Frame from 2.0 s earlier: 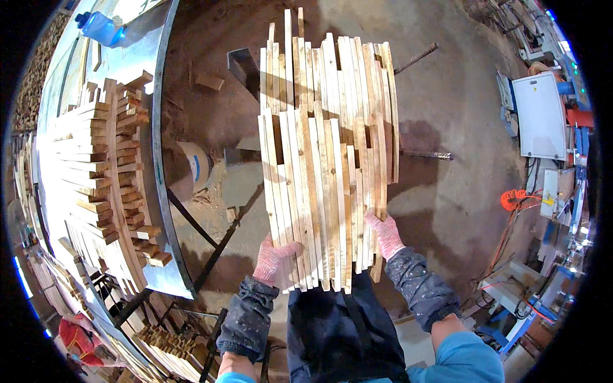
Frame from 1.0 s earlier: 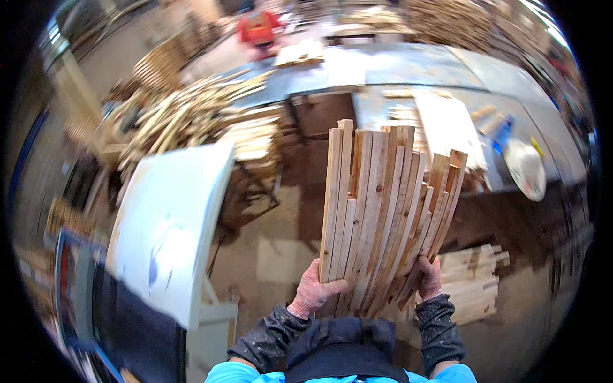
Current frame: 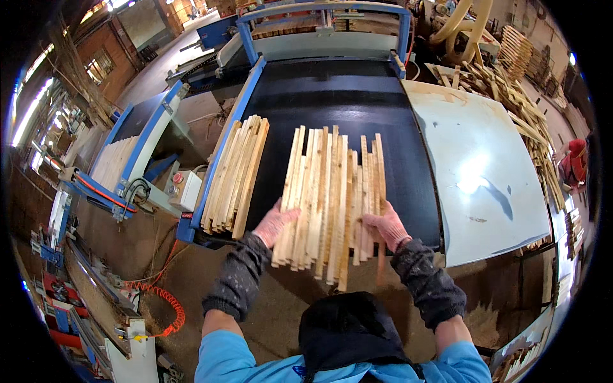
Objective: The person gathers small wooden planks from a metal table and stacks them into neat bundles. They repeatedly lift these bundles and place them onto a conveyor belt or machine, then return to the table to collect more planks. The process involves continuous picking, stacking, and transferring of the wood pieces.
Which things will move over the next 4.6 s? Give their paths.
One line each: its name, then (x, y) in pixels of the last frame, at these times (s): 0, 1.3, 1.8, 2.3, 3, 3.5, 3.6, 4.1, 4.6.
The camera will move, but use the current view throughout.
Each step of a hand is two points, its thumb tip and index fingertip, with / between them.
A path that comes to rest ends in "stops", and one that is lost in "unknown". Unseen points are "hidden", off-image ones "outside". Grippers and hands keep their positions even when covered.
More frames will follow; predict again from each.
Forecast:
left hand: (301, 210)/(297, 199) (433, 349)/(430, 346) outside outside outside (440, 375)/(438, 371) (441, 380)/(438, 378) outside outside
right hand: (363, 217)/(373, 204) outside (362, 379)/(355, 375) outside outside outside outside outside outside

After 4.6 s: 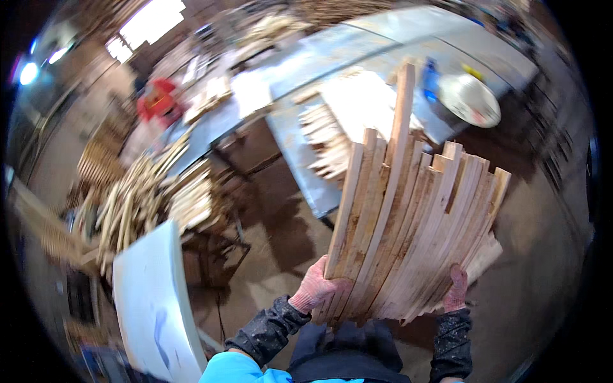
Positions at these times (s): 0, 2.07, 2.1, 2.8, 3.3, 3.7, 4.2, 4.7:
bundle of wooden planks: (407, 235) outside outside outside stops
small bunch of wooden planks: hidden outside outside (169, 380) stops
left hand: (351, 282)/(344, 259) outside outside outside unknown
right hand: (455, 268)/(453, 264) outside outside outside/(153, 375) outside outside outside outside

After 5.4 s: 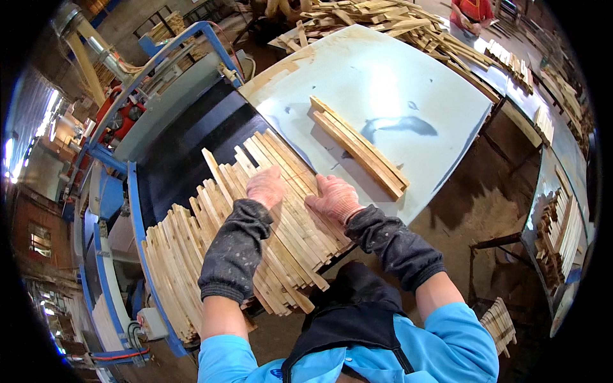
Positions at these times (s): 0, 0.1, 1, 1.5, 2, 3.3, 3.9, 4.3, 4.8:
left hand: (281, 178)/(275, 176) (260, 189)/(255, 188) (168, 307)/(167, 308) (173, 338)/(173, 339) (169, 336)/(172, 336) (305, 323)/(316, 311) (425, 306)/(424, 305) (466, 317)/(462, 318) (497, 292)/(491, 293)
right hand: (308, 199)/(322, 183) (310, 198)/(324, 184) (325, 186)/(333, 165) (330, 177)/(336, 158) (330, 180)/(336, 163) (370, 297)/(371, 287) (414, 347)/(409, 350) (415, 350)/(407, 351) (423, 331)/(414, 330)

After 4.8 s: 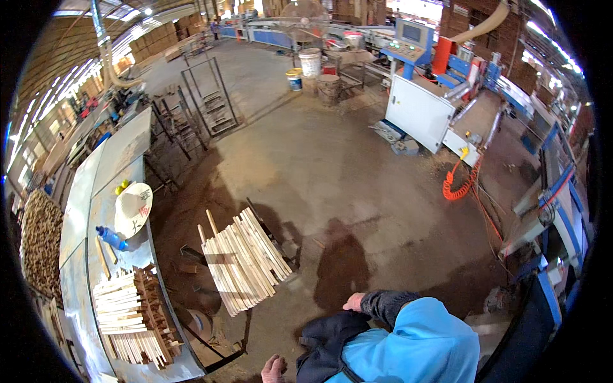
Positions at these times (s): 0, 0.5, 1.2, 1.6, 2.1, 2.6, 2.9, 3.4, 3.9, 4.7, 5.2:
wide bundle of wooden planks: (244, 260) (244, 260) (244, 260) (244, 260) (245, 263) (245, 263) (234, 250) (222, 222) (228, 184) outside outside
long pale wooden plank: (211, 257) (211, 257) (211, 257) (211, 257) (212, 257) (211, 256) (198, 243) (163, 211) (192, 239) (421, 351) hidden
long tan wooden plank: (220, 239) (220, 239) (220, 239) (220, 239) (222, 243) (221, 241) (210, 229) (181, 199) (185, 128) outside hidden
left hand: (279, 361)/(283, 357) (280, 342)/(281, 339) (223, 308)/(228, 306) (189, 283)/(194, 286) (223, 281)/(228, 282) (225, 281)/(229, 281) (214, 275)/(219, 274) (186, 255)/(191, 259) (190, 199)/(194, 193) (331, 338)/(365, 337) outside
right hand: (343, 308)/(351, 308) (360, 311)/(365, 313) (293, 290)/(296, 291) (272, 283)/(283, 282) (272, 237)/(284, 239) (270, 241)/(276, 246) (260, 231)/(269, 233) (241, 210)/(252, 207) (243, 194)/(264, 187) outside unknown

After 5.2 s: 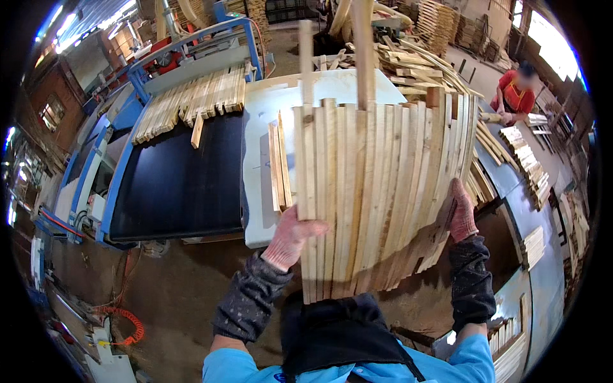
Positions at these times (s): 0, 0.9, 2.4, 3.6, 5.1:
wide bundle of wooden planks: (381, 196) (356, 162) (343, 166) stops
long pale wooden plank: (308, 144) (312, 137) (301, 135) (277, 165) (267, 174)
long tan wooden plank: (365, 120) (339, 126) (326, 129) (305, 141) (282, 162)
left hand: (327, 223)/(327, 207) (320, 145)/(296, 156) (327, 172)/(310, 151) (286, 189)/(277, 184) (282, 178)/(271, 179)
right hand: (458, 181)/(445, 181) (394, 136)/(393, 139) (319, 104)/(322, 100) (297, 109)/(301, 107) (406, 156)/(413, 145)

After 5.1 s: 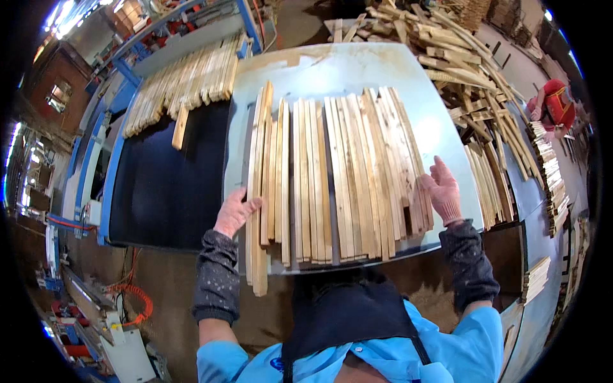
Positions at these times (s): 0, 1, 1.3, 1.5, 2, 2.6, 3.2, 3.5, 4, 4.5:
wide bundle of wooden planks: (350, 177) (349, 177) (330, 161) (323, 154) (335, 159) (335, 159) hidden hidden hidden hidden
small bunch of wooden planks: (272, 180) (281, 172) (266, 158) hidden hidden hidden hidden hidden hidden hidden
long pale wooden plank: (252, 187) (258, 207) (246, 198) (241, 191) hidden hidden hidden hidden hidden hidden
long tan wooden plank: (262, 187) (267, 207) (255, 197) (254, 192) hidden hidden hidden hidden hidden hidden
left hand: (264, 202)/(257, 192) (279, 240)/(265, 198) (266, 221)/(252, 180) (263, 215)/(255, 177) (242, 182)/(237, 171) (329, 195)/(330, 175) (486, 295)/(486, 287) (492, 283)/(489, 278) (521, 266)/(517, 262) (526, 270)/(525, 260)
right hand: (426, 179)/(438, 162) (403, 181)/(414, 177) (382, 159)/(392, 163) (374, 153)/(381, 161) (399, 207)/(403, 194) (407, 303)/(408, 298) (450, 329)/(446, 327) (469, 316)/(463, 314) (514, 298)/(509, 301) (530, 292)/(524, 298)

